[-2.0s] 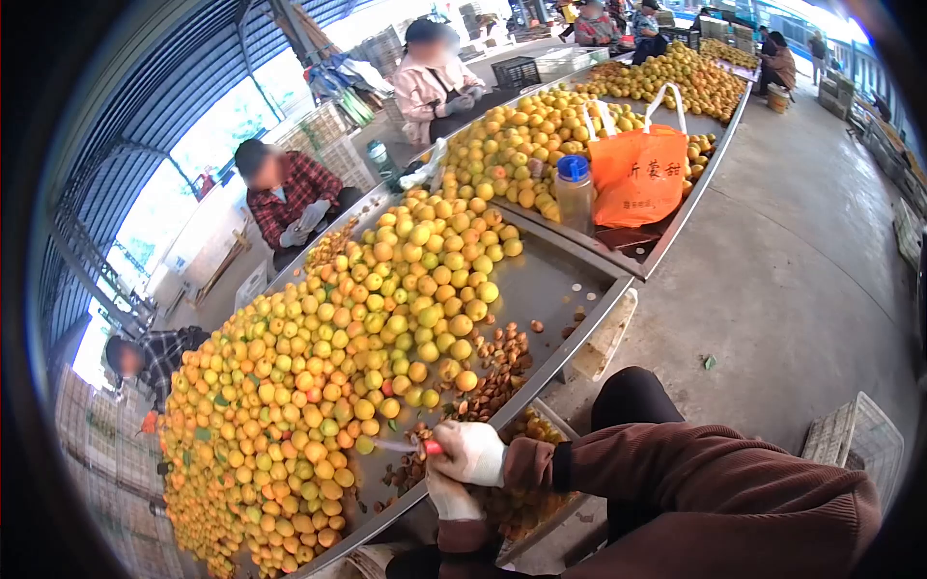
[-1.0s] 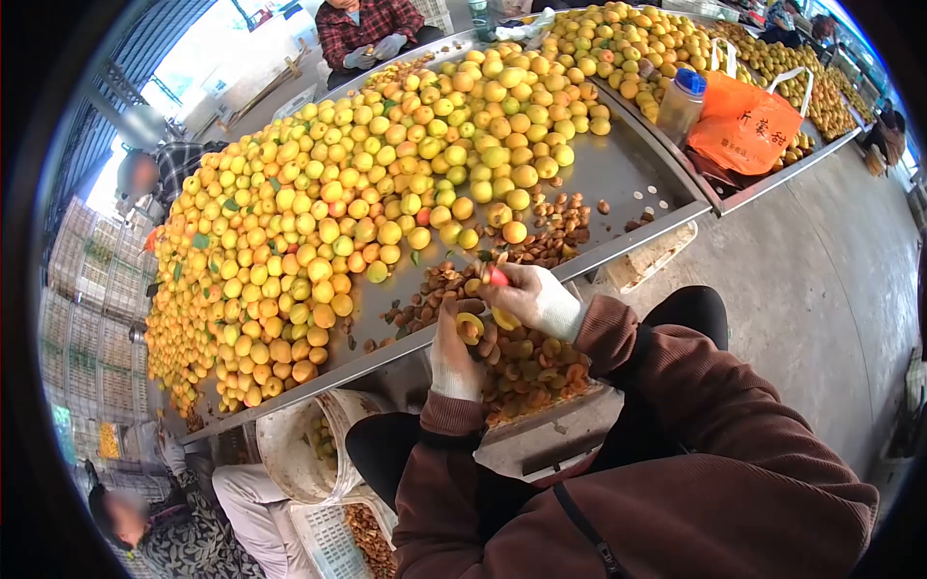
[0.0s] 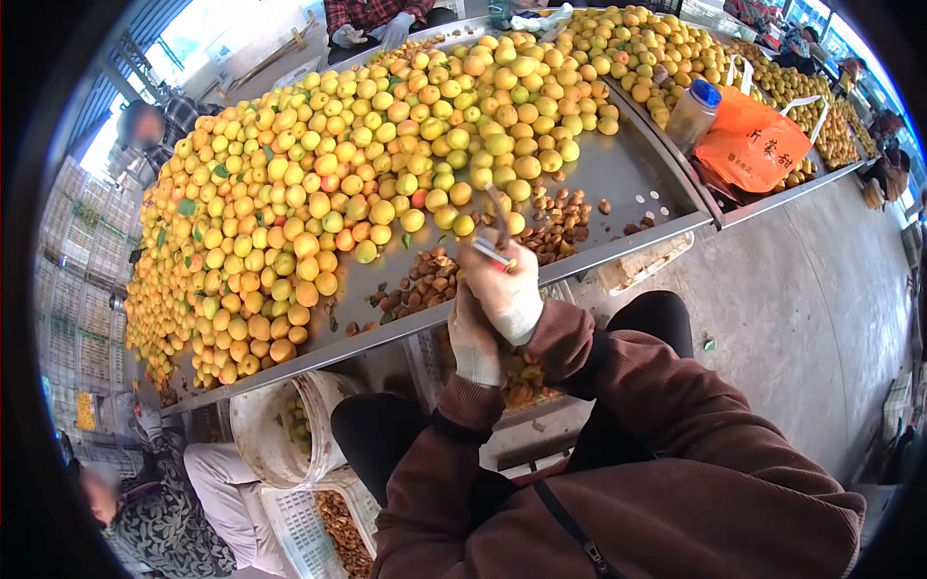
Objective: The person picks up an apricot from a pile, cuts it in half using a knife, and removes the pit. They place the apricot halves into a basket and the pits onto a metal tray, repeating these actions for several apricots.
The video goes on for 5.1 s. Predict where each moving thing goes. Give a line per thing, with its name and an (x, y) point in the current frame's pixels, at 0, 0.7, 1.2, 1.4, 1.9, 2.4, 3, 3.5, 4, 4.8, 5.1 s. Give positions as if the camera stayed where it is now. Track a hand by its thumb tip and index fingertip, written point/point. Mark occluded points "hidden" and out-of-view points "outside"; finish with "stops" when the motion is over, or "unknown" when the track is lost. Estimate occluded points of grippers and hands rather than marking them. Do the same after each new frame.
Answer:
red-handled curved knife: (498, 243) (482, 204) (508, 193) (472, 205) (442, 272) (499, 206) (567, 197) (552, 205) (536, 219) (545, 201) (549, 195)
yellow apricot: hidden hidden hidden (444, 275) (441, 314) (439, 354) hidden hidden hidden hidden hidden
left hand: (514, 301)/(480, 275) (448, 264)/(455, 280) (448, 262)/(466, 275) (425, 254)/(449, 261) (416, 275)/(443, 268) (421, 332)/(443, 331) (476, 273)/(458, 266) (438, 236)/(461, 233) (475, 265)/(463, 244) (512, 250)/(516, 238) (442, 238)/(447, 235)
right hand: (458, 255)/(462, 260) (449, 226)/(454, 235) (480, 200)/(489, 221) (453, 199)/(447, 206) (446, 295)/(461, 277) (495, 222)/(506, 218) (561, 211)/(566, 222) (543, 225)/(547, 234) (534, 243)/(531, 246) (499, 271)/(498, 262) (543, 198)/(536, 205)

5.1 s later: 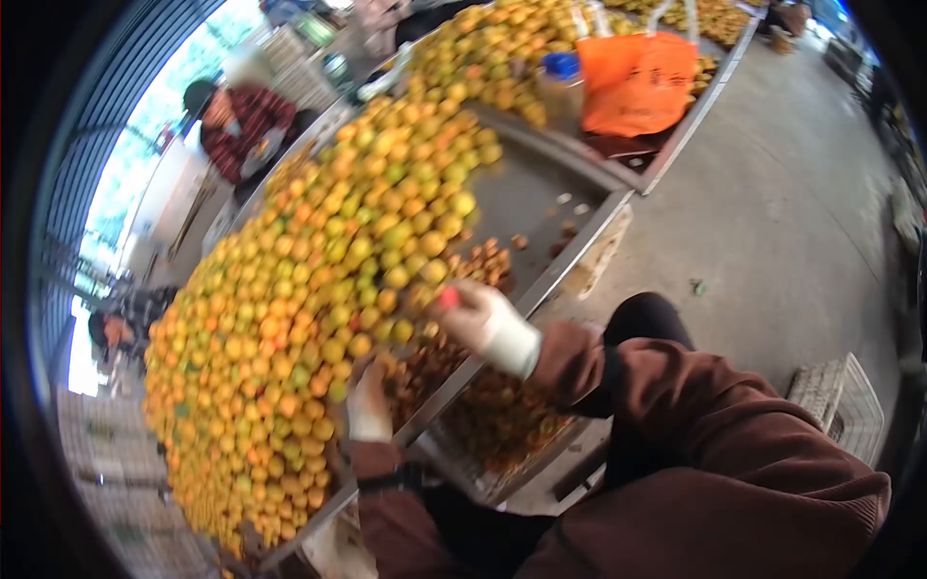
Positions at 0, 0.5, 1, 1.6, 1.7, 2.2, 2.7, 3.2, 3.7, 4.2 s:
red-handled curved knife: (439, 292) (441, 285) (432, 303) (408, 352) (407, 351) (385, 374) (387, 400) stops
greenish apricot: (338, 391) (338, 391) (338, 391) (338, 391) (341, 391) (370, 395) (377, 401) stops
left hand: (381, 365)/(385, 357) (411, 337)/(400, 318) (309, 473)/(304, 462) (335, 406)/(322, 398) (341, 385)/(323, 380) (338, 391)/(365, 381) (340, 408)/(370, 380) (346, 409)/(370, 386) (347, 407)/(381, 384) (353, 407)/(362, 385)
right hand: (434, 300)/(433, 307) (437, 309)/(443, 316) (431, 328)/(438, 334) (413, 373)/(421, 379) (413, 373)/(419, 379) (398, 398)/(394, 401) (400, 420)/(411, 413) (396, 416)/(406, 406) (401, 416)/(405, 396) (395, 420)/(400, 403)

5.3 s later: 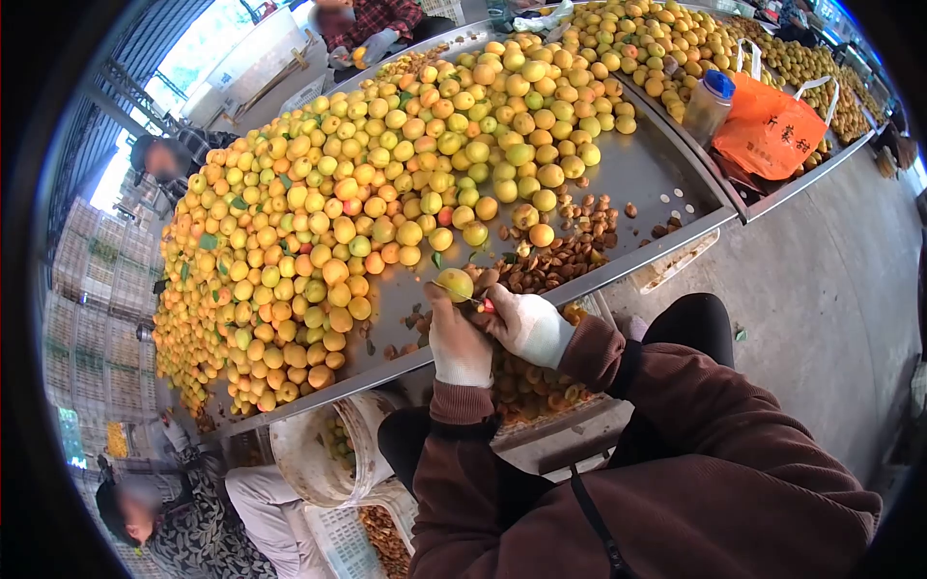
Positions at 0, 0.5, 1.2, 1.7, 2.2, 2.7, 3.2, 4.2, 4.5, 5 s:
red-handled curved knife: (475, 304) (494, 246) (488, 266) (519, 246) (495, 270) (516, 236) (565, 207) (560, 211) (565, 205) (541, 242)
greenish apricot: (453, 285) hidden hidden (503, 322) (501, 320) (488, 303) (519, 300) (517, 307) (520, 291) (525, 309)
left hand: (423, 287)/(470, 274) (484, 285)/(485, 266) (484, 294)/(486, 275) (482, 313)/(503, 311) (491, 316)/(498, 306) (476, 304)/(482, 292) (537, 318)/(519, 292) (503, 294)/(512, 302) (510, 295)/(514, 299) (519, 301)/(526, 297)
right hand: (482, 324)/(485, 295) (493, 267)/(500, 268) (494, 287)/(506, 283) (510, 267)/(507, 273) (492, 293)/(499, 292) (505, 257)/(501, 259) (523, 221)/(525, 235) (524, 224)/(541, 252) (530, 214)/(540, 242) (508, 259)/(515, 270)

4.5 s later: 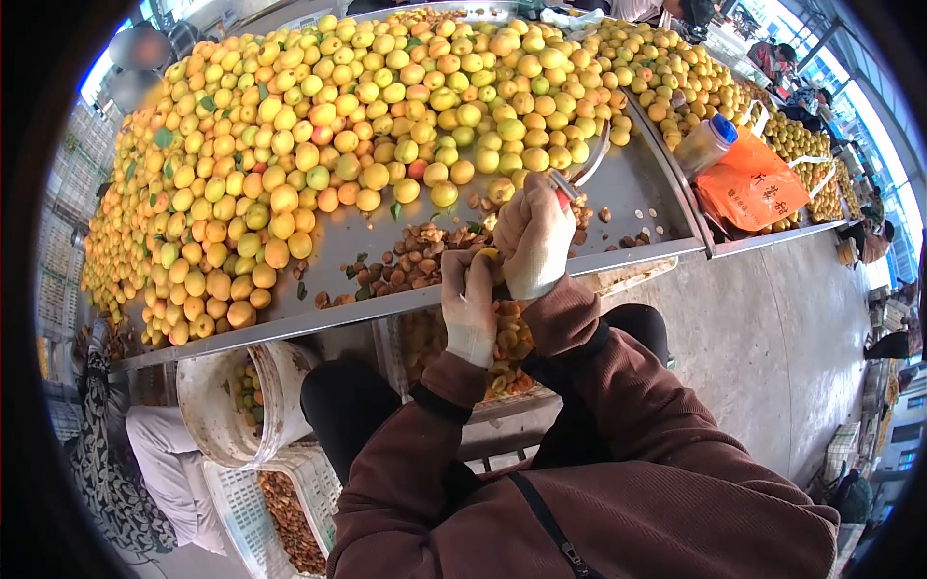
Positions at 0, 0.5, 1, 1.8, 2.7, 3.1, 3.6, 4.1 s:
red-handled curved knife: (572, 181) (538, 211) (567, 192) (568, 190) (499, 218) (512, 213) (501, 220) (471, 220)
greenish apricot: (490, 261) (491, 281) (495, 280) (495, 280) (483, 271) (487, 265) (477, 259) (325, 281)
left hand: (479, 261)/(483, 267) (490, 270)/(498, 268) (493, 278)/(497, 272) (499, 300)/(495, 269) (467, 245)/(473, 245) (459, 242)/(470, 248) (453, 232)/(468, 233) (293, 283)/(311, 267)
right hand: (532, 180)/(535, 211) (496, 220)/(501, 233) (526, 199)/(537, 229) (523, 200)/(536, 232) (484, 237)/(488, 235) (502, 229)/(485, 242) (492, 240)/(476, 243) (465, 238)/(453, 251)

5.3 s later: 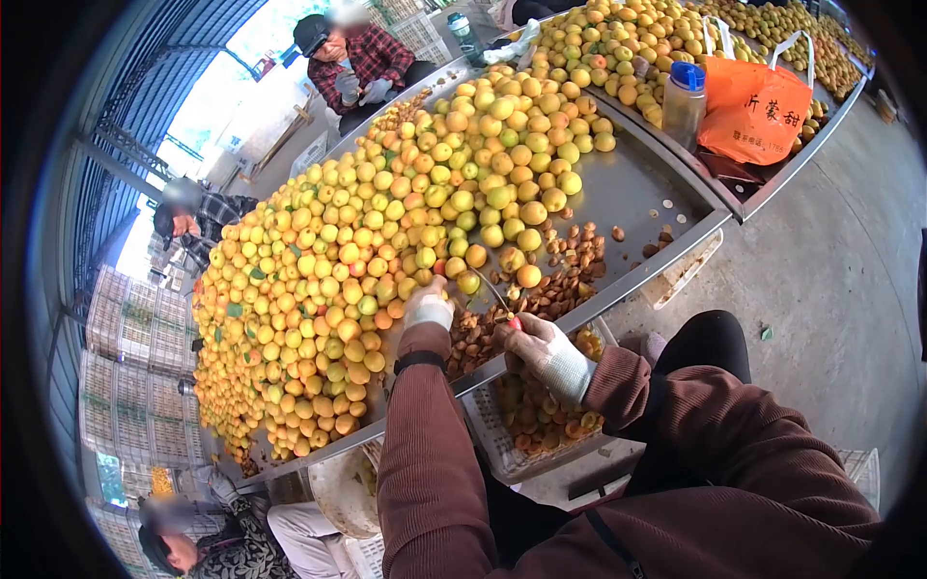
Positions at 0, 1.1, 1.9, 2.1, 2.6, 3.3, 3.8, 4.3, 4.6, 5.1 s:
red-handled curved knife: (505, 308) (467, 341) (484, 347) (498, 353) (489, 358) (478, 312) (472, 311) (460, 379) (485, 367) (478, 319)
yellow apricot: hidden (447, 342) (450, 353) (456, 353) (458, 349) hidden hidden hidden hidden (476, 374)
left hand: (452, 298)/(437, 277) (420, 345)/(462, 322) (469, 354)/(465, 336) (459, 353)/(457, 323) (442, 345)/(446, 321) (490, 337)/(479, 325) (485, 342)/(467, 334) (473, 346)/(488, 335) (478, 331)/(504, 321) (454, 353)/(485, 343)
right hand: (501, 329)/(503, 343) (473, 365)/(474, 345) (490, 365)/(500, 355) (502, 367)/(510, 357) (498, 368)/(503, 368) (473, 329)/(491, 319) (466, 331)/(479, 329) (477, 381)/(484, 363) (485, 376)/(492, 363) (475, 342)/(487, 340)

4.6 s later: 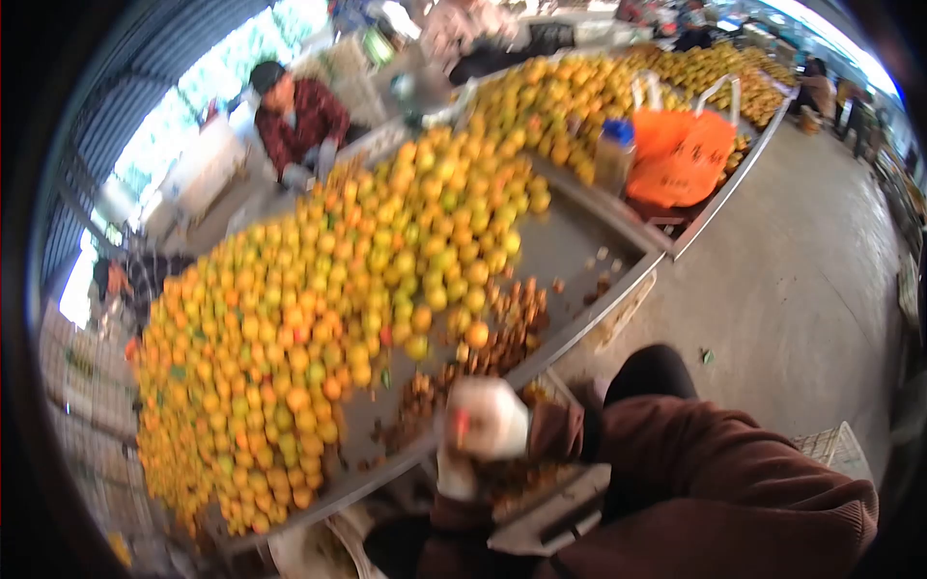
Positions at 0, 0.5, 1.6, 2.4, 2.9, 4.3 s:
red-handled curved knife: (453, 423) (440, 378) (464, 340) (431, 381) (447, 353) (485, 317)
left hand: (436, 390)/(461, 378) (417, 413)/(446, 401) (448, 408)/(457, 391) (407, 399)/(436, 388) (411, 407)/(440, 404) (428, 343)/(408, 340)
right hand: (455, 431)/(460, 418) (441, 399)/(450, 397) (439, 356)/(451, 382) (429, 402)/(436, 386) (443, 373)/(454, 352) (484, 338)/(484, 346)

